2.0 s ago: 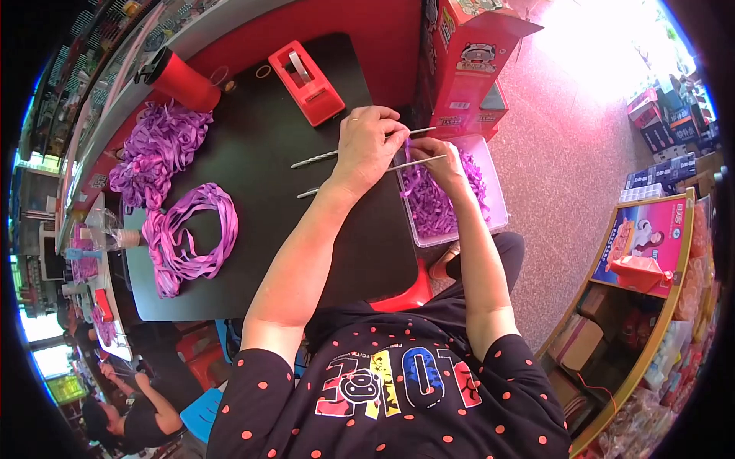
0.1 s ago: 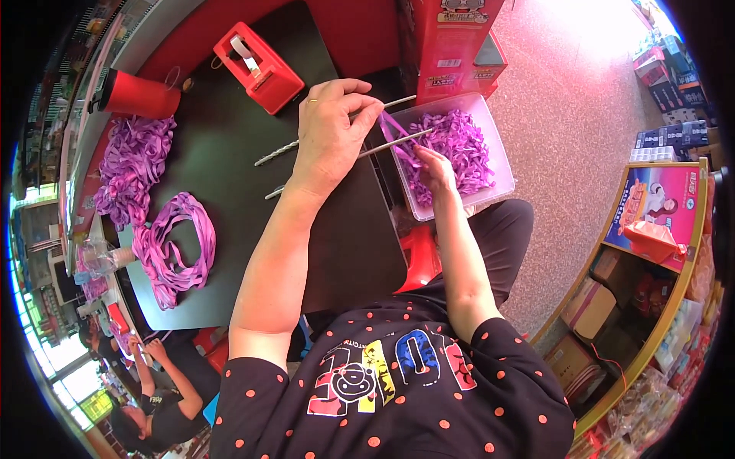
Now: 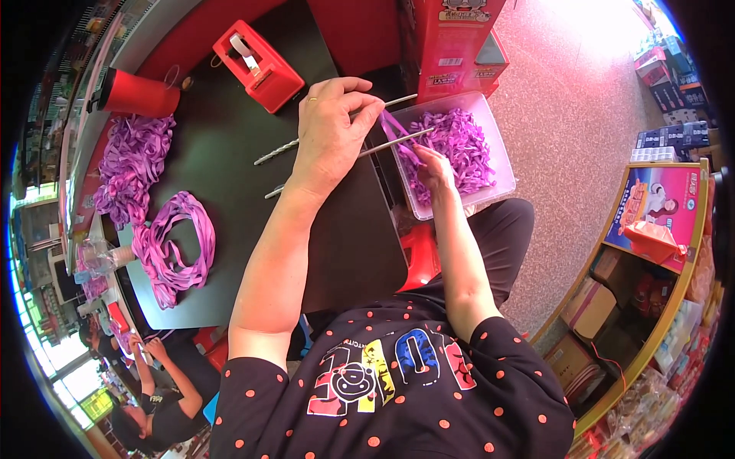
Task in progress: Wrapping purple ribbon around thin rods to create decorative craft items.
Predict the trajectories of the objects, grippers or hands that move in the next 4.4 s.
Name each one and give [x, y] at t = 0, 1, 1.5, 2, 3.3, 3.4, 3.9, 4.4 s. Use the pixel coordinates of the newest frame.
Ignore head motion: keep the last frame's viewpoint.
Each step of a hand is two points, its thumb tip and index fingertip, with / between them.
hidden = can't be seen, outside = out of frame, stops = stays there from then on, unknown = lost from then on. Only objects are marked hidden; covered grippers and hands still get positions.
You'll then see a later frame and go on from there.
purple ribbon strip: [399, 133] [397, 152] [415, 177] [422, 196] [377, 54] [378, 63] [411, 120] [415, 164]
left hand: [378, 107]/[374, 101] [379, 105]/[376, 104] [383, 98]/[380, 96] [389, 92]/[389, 92] [386, 111]/[389, 105] [382, 115]/[387, 105] [378, 109]/[387, 101] [375, 106]/[385, 97]
right hand: [417, 148]/[414, 144] [405, 185]/[415, 177] [440, 255]/[441, 248] [444, 290]/[446, 284] outside outside [429, 148]/[420, 144] [470, 233]/[454, 224]

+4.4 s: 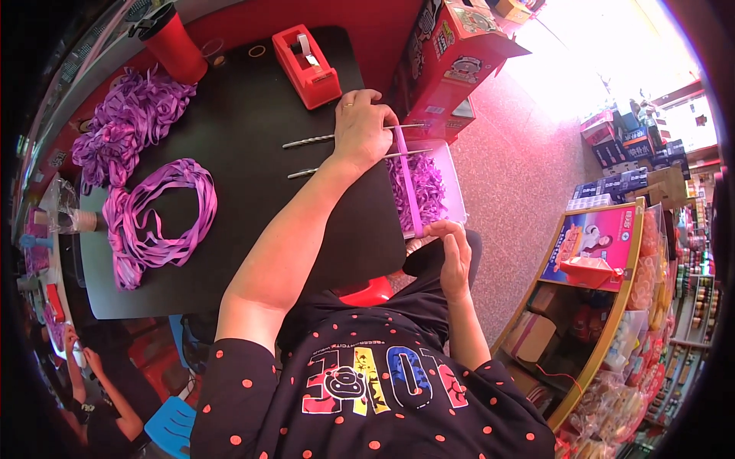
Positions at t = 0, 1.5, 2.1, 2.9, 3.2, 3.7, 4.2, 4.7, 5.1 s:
purple ribbon strip: [408, 178] [401, 145] [400, 138] [406, 138] [405, 135] [405, 136] [404, 138] stops
left hand: [382, 129]/[391, 124] [395, 129]/[393, 114] [384, 144]/[419, 144] [389, 147]/[415, 143] [389, 145]/[416, 142] [391, 145]/[418, 140] [398, 144]/[429, 136] [421, 156]/[413, 148] [429, 165]/[406, 144]
right hand: [447, 235]/[433, 228] [440, 148]/[423, 154] [426, 126]/[418, 135] [339, 47]/[341, 52] [323, 53]/[331, 60] [333, 63]/[342, 71] [332, 78]/[342, 83] [427, 106]/[424, 145] [427, 138]/[433, 164]

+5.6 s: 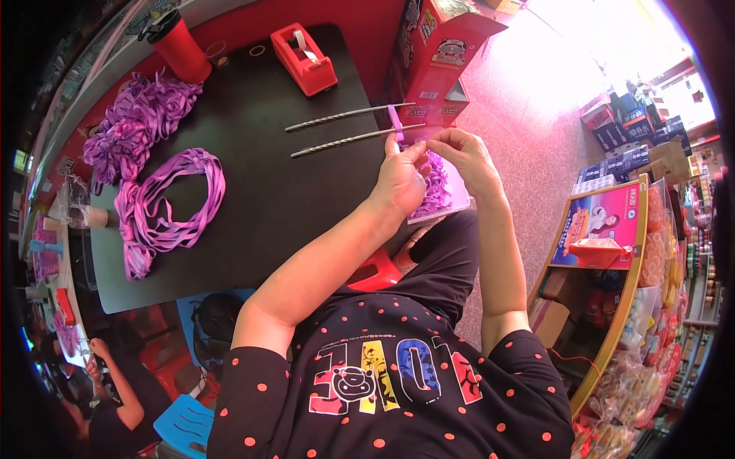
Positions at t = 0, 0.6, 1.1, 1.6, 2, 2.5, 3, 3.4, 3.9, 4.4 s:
left hand: [421, 142]/[396, 127] [424, 142]/[411, 129] [426, 144]/[408, 127] [423, 153]/[410, 130] [422, 155]/[411, 132] [420, 157]/[408, 131] [421, 157]/[409, 131] [421, 159]/[409, 129] [418, 156]/[409, 130] [415, 156]/[409, 131]
right hand: [432, 142]/[431, 142] [400, 114]/[399, 118] [398, 120]/[405, 123] [406, 125]/[394, 124] [404, 132]/[388, 125] [397, 123]/[385, 126] [402, 119]/[399, 121] [408, 114]/[402, 122] [410, 117]/[404, 124] [391, 127]/[381, 130]

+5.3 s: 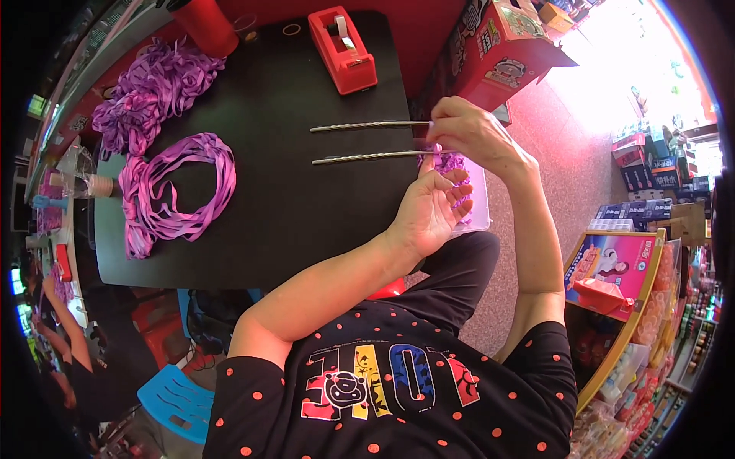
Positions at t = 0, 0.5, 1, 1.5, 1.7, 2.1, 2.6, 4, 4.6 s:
purple ribbon strip: hidden hidden hidden hidden hidden hidden hidden [194, 293] [432, 243]
left hand: [451, 182]/[443, 149] [449, 182]/[449, 148] [458, 198]/[467, 181] [418, 168]/[388, 114] [409, 169]/[384, 116] [186, 144]/[187, 140] [206, 133]/[211, 122] [172, 272]/[172, 253] [526, 187]/[533, 176]
right hand: [443, 142]/[436, 136] [450, 140]/[445, 137] [437, 123]/[437, 115] [458, 125]/[455, 119] [469, 141]/[467, 134] [495, 228]/[498, 222] [485, 248]/[488, 242] [440, 247]/[436, 237] [553, 202]/[546, 194]

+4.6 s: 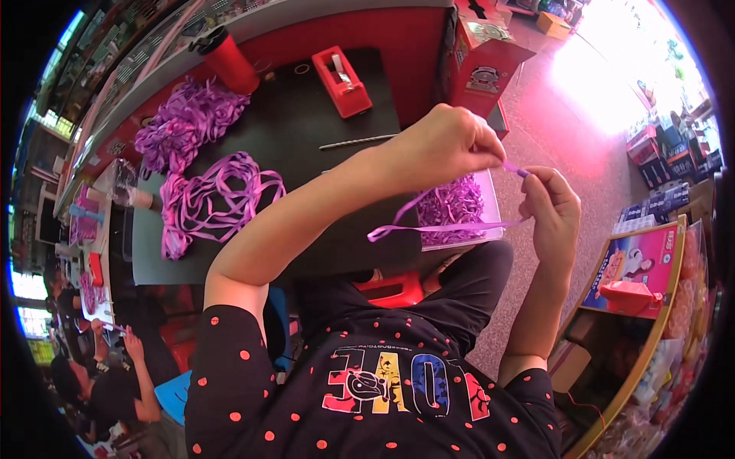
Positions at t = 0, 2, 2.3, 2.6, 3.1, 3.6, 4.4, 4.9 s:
purple ribbon strip: [419, 227] [420, 157] [424, 166] [419, 174] [419, 184] [433, 207] [431, 209] [433, 217]
left hand: [491, 165]/[499, 156] [417, 137]/[414, 133] [419, 137]/[417, 131] [417, 137]/[414, 132] [418, 135]/[415, 131] [418, 132]/[415, 130] [422, 131]/[417, 130] [427, 143]/[419, 136]
right hand: [527, 178]/[520, 173] [422, 154]/[422, 148] [427, 195]/[425, 192] [415, 206]/[413, 205] [422, 240]/[427, 234] [439, 294]/[443, 288] [436, 308]/[434, 289] [442, 316]/[442, 298]

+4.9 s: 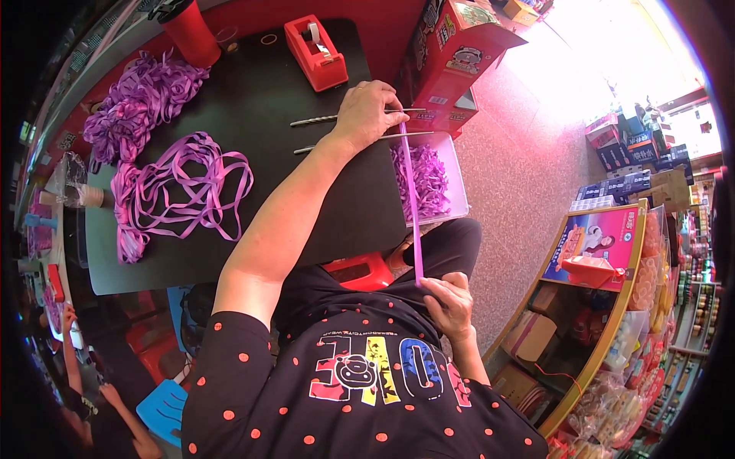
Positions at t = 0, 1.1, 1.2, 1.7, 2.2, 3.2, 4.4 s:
purple ribbon strip: [412, 197] [391, 84] [393, 91] [401, 142] [410, 161] [406, 126] [402, 123]
left hand: [405, 120]/[396, 112] [386, 119]/[393, 112] [386, 118]/[395, 110] [387, 116]/[397, 110] [387, 116]/[397, 108] [387, 118]/[392, 112] [395, 128]/[429, 140]
right hand: [425, 298]/[425, 280] [416, 24]/[394, 27] [412, 38]/[392, 41] [422, 189]/[411, 178] [454, 222]/[439, 202] [425, 87]/[410, 81] [432, 125]/[419, 124]

